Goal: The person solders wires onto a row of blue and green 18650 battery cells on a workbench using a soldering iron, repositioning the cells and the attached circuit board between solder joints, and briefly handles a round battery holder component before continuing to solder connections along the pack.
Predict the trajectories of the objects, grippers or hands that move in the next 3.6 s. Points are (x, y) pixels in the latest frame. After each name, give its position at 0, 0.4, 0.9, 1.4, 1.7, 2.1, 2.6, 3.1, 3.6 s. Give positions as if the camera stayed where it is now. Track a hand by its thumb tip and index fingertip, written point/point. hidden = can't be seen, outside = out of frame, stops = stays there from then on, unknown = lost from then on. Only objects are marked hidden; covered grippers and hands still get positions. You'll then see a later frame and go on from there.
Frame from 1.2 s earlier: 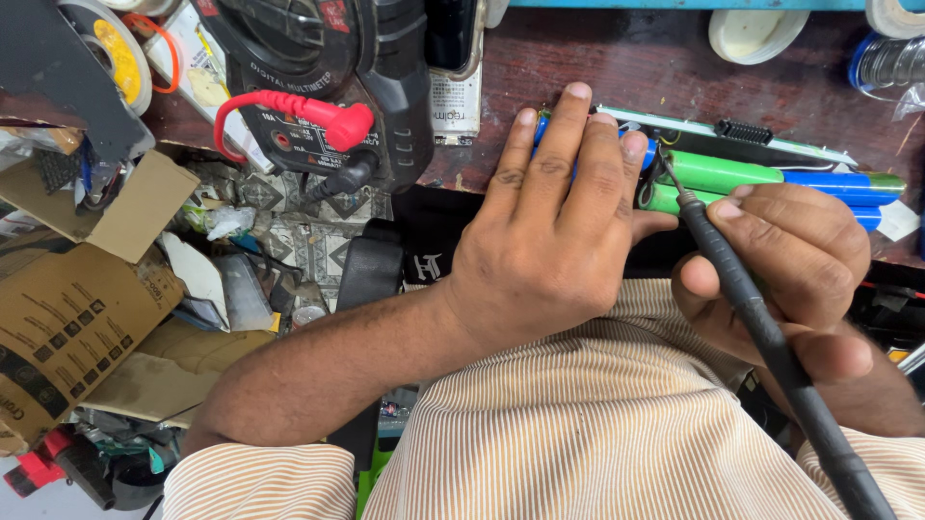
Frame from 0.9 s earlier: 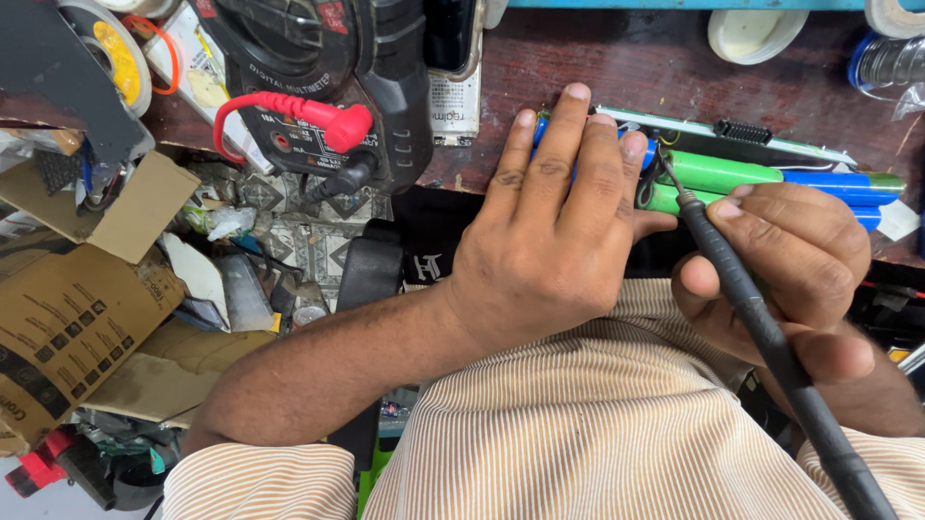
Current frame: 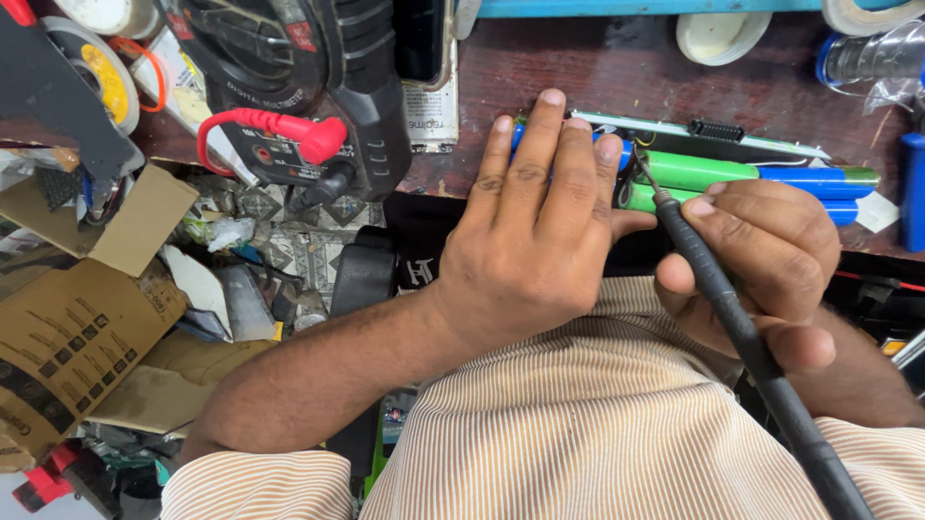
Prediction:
black soldering iron: (752, 347) (752, 345) (751, 347) (752, 347) (753, 347) (759, 346) (807, 283) (806, 296) (810, 293)
right hand: (652, 262)/(832, 341) (650, 261)/(830, 332) (649, 263)/(834, 339) (652, 262)/(833, 340) (653, 262)/(828, 338) (654, 265)/(850, 342) (744, 271)/(763, 193) (710, 273)/(768, 185) (712, 273)/(747, 182)

